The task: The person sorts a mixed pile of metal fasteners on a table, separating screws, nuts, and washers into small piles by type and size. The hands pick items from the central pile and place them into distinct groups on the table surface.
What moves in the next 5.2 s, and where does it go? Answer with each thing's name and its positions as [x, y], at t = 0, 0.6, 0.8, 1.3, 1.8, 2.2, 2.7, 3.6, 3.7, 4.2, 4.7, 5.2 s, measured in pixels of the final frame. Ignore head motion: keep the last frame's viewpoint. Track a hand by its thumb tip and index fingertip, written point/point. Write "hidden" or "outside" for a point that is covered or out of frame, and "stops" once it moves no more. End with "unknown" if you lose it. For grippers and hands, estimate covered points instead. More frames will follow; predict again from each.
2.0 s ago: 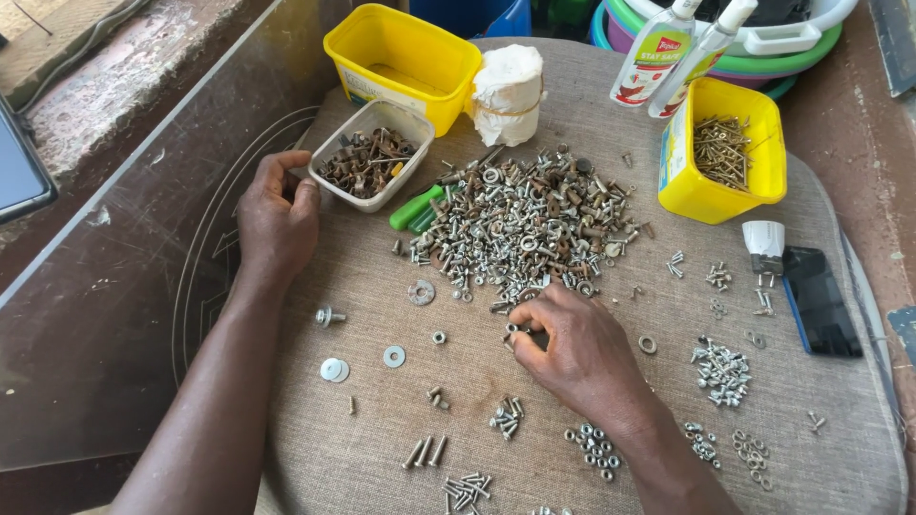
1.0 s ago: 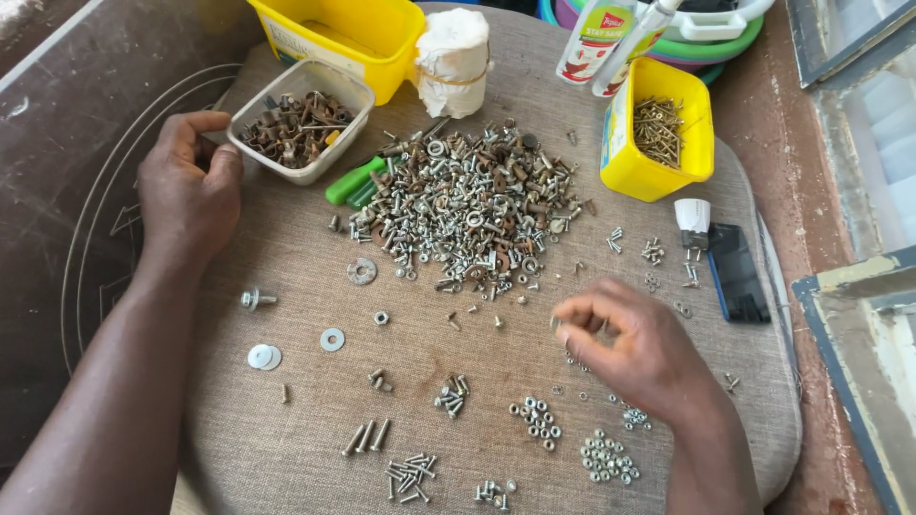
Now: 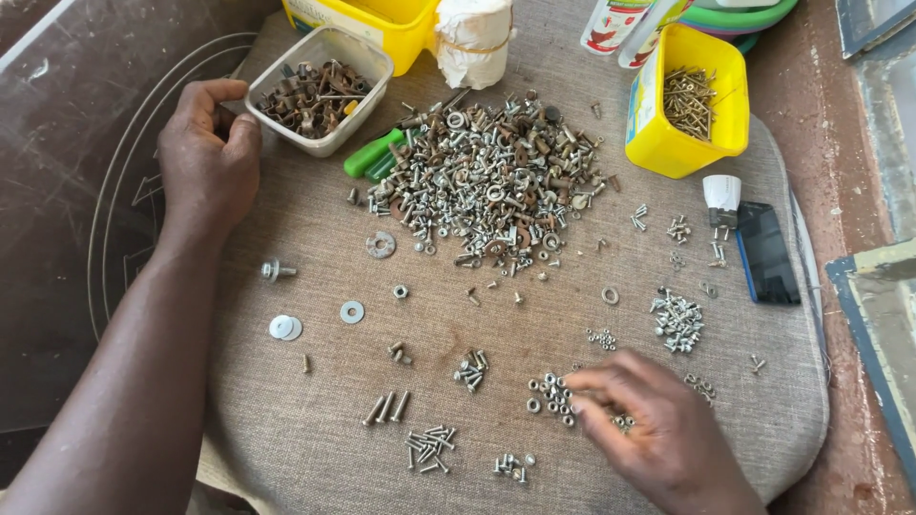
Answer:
large steel hex nut: [401, 292] [401, 292] [401, 292] [401, 292] [401, 292] [401, 292] [401, 292] [401, 292] [401, 292] [401, 292] [401, 292] [413, 278]
left hand: [245, 118]/[247, 93] [248, 117]/[249, 90] [249, 116]/[251, 91] [255, 113]/[258, 86] [254, 110]/[254, 83] [254, 111]/[256, 87] [257, 117]/[257, 90] [254, 115]/[254, 86] [252, 114]/[253, 86] [258, 114]/[259, 85] [264, 113]/[268, 89] [270, 118]/[271, 84]
right hand: [576, 411]/[567, 386] [605, 372]/[597, 351] [566, 411]/[559, 393] [555, 425]/[561, 411] [570, 425]/[590, 416] [552, 419]/[560, 405] [548, 413]/[550, 396] [552, 414]/[559, 392] [568, 413]/[575, 396] [566, 415]/[575, 410] [489, 349]/[492, 326] [418, 283]/[419, 272]

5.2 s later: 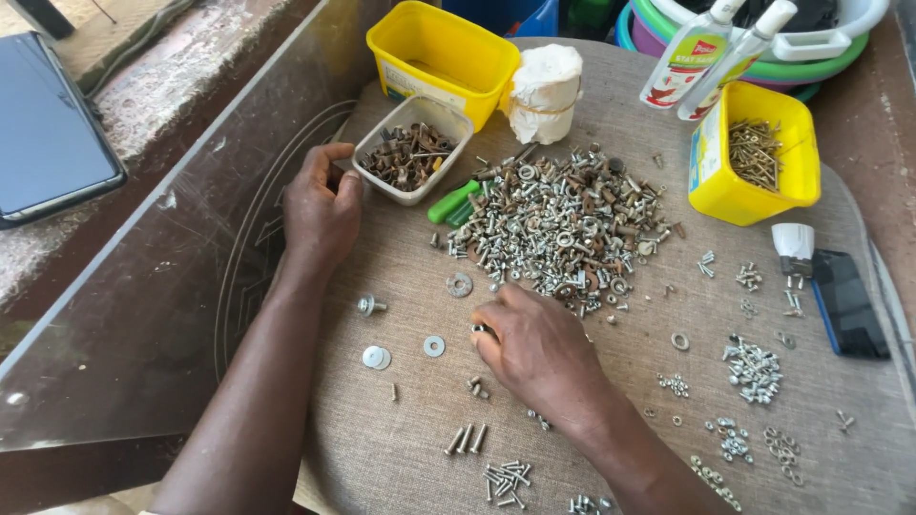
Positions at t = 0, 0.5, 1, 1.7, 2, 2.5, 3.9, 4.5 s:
large steel hex nut: [478, 328] [633, 396] [665, 475] [680, 482] [659, 497] [639, 470] [602, 467] [609, 471]
right hand: [480, 331]/[480, 319] [635, 407]/[624, 383] [657, 493]/[651, 460] [671, 499]/[663, 468] [652, 509]/[642, 476] [621, 489]/[624, 461] [593, 484]/[599, 450] [612, 484]/[610, 463]

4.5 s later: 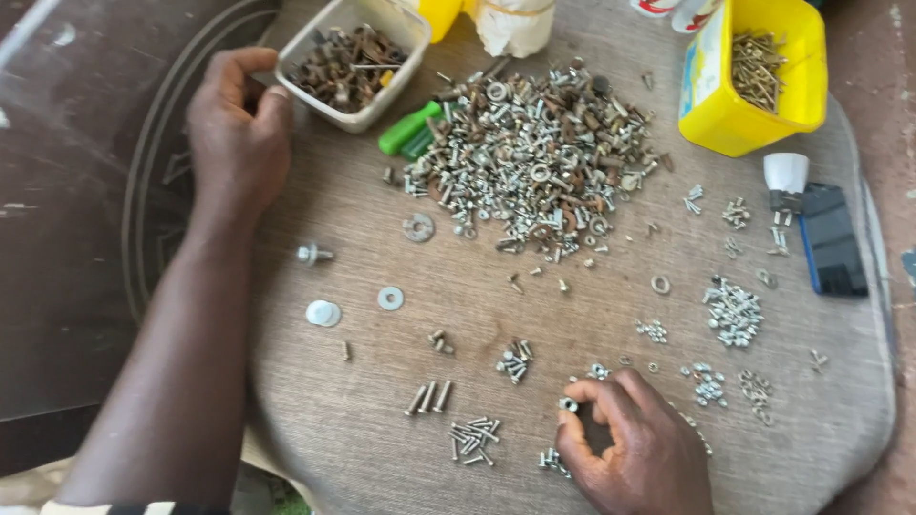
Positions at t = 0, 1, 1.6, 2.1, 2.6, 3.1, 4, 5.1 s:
large steel hex nut: [570, 405] [527, 405] [531, 410] [473, 319] [418, 350] [389, 369] [387, 387] [387, 387]
left hand: [277, 92]/[277, 63] [276, 87]/[269, 54] [283, 89]/[281, 59] [292, 84]/[291, 54] [289, 83]/[291, 56] [291, 85]/[292, 57] [287, 98]/[281, 57] [469, 213]/[471, 216]
right hand: [573, 416]/[571, 396] [551, 415]/[557, 405] [558, 422]/[564, 407] [473, 338]/[473, 320] [399, 366]/[406, 348] [368, 389]/[371, 354] [491, 226]/[486, 220] [502, 238]/[500, 231]

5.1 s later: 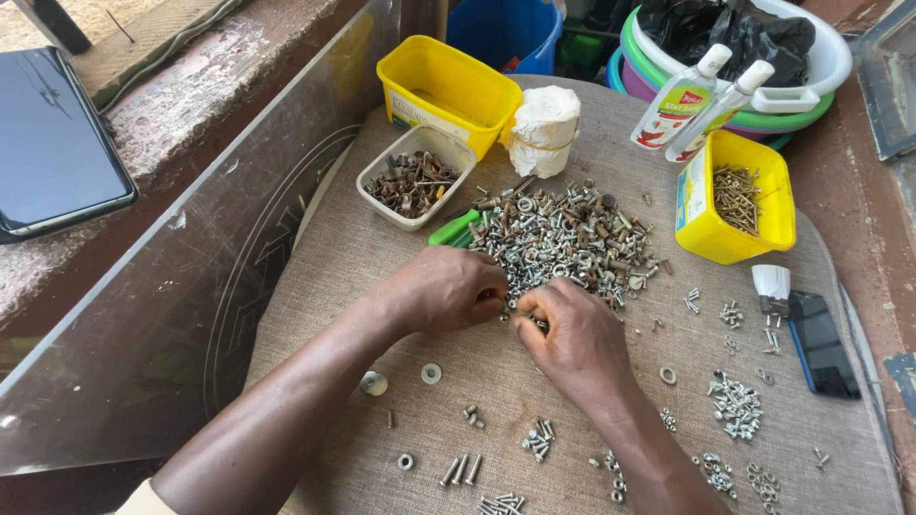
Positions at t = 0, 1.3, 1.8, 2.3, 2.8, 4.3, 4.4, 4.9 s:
small silver nut: hidden hidden [538, 309] [511, 350] hidden hidden hidden hidden
left hand: [498, 301]/[499, 303] [486, 349]/[493, 328] [486, 354]/[493, 337] [488, 362]/[492, 326] [481, 356]/[485, 333] [473, 361]/[469, 338] [475, 363]/[471, 340] [491, 362]/[486, 343]
right hand: [525, 324]/[523, 318] [525, 318]/[526, 315] [544, 305]/[542, 307] [522, 351]/[518, 356] [585, 315]/[578, 307] [544, 329]/[539, 320] [547, 326]/[544, 318] [554, 330]/[541, 316]

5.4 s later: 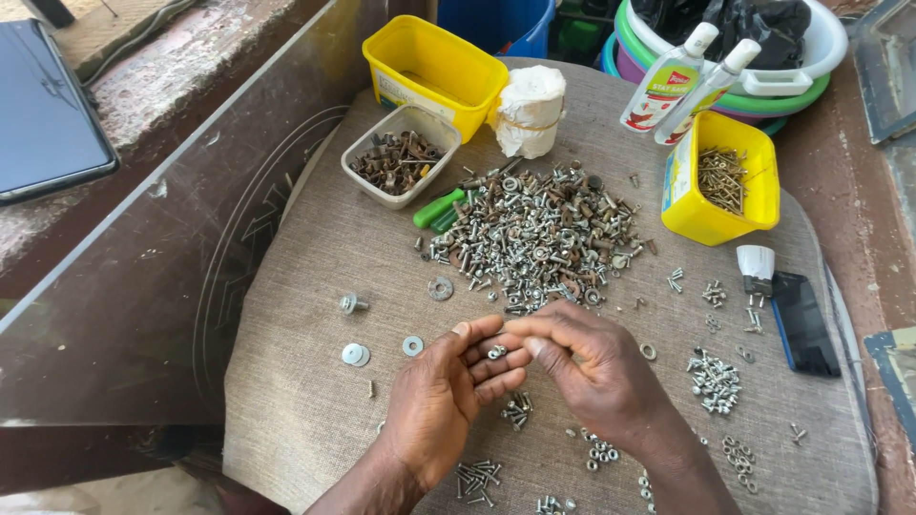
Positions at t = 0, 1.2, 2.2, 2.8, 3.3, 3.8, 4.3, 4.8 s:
steel hex nut: [492, 355] [473, 353] [474, 355] [499, 358] [572, 374] hidden hidden hidden
small silver nut: [501, 351] [492, 351] [491, 353] [516, 356] [585, 374] hidden hidden hidden
left hand: [462, 327]/[503, 323] [447, 333]/[493, 323] [448, 333]/[492, 322] [474, 335]/[515, 327] [576, 384]/[582, 342] [679, 461]/[689, 406] [644, 431]/[663, 411] [652, 440]/[664, 417]
right hand: [528, 342]/[507, 329] [558, 297]/[543, 280] [549, 300]/[534, 295] [560, 365]/[547, 339] [637, 434]/[606, 385] [657, 428]/[618, 388] outside/[741, 481] outside/[769, 497]

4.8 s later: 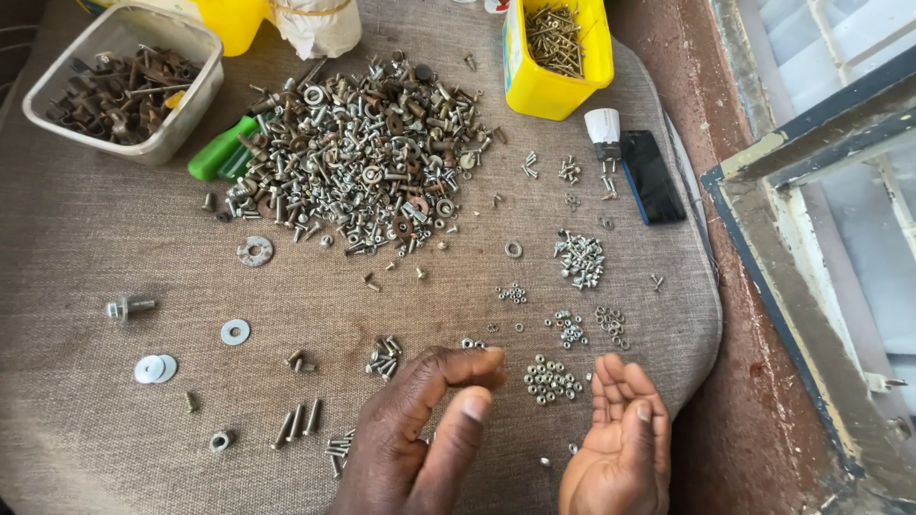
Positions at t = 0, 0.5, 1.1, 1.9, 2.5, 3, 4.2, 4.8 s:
steel hex nut: hidden hidden hidden hidden hidden [468, 245] [474, 357] [463, 362]
short silver screw: [421, 273] [421, 273] [421, 273] [421, 273] [421, 273] [421, 273] [421, 273] [432, 296]
left hand: [480, 397]/[498, 359] [560, 482]/[530, 477] [557, 423]/[547, 435] [543, 438]/[511, 445] [550, 451]/[522, 449] [82, 194]/[99, 220] [37, 141]/[59, 172] [43, 151]/[65, 183]
right hand: [645, 411]/[631, 374] [658, 396]/[630, 357] [704, 397]/[647, 361] [648, 375]/[570, 348] [616, 356]/[588, 342] [491, 238]/[472, 230] [479, 364]/[464, 354] [437, 311]/[432, 290]

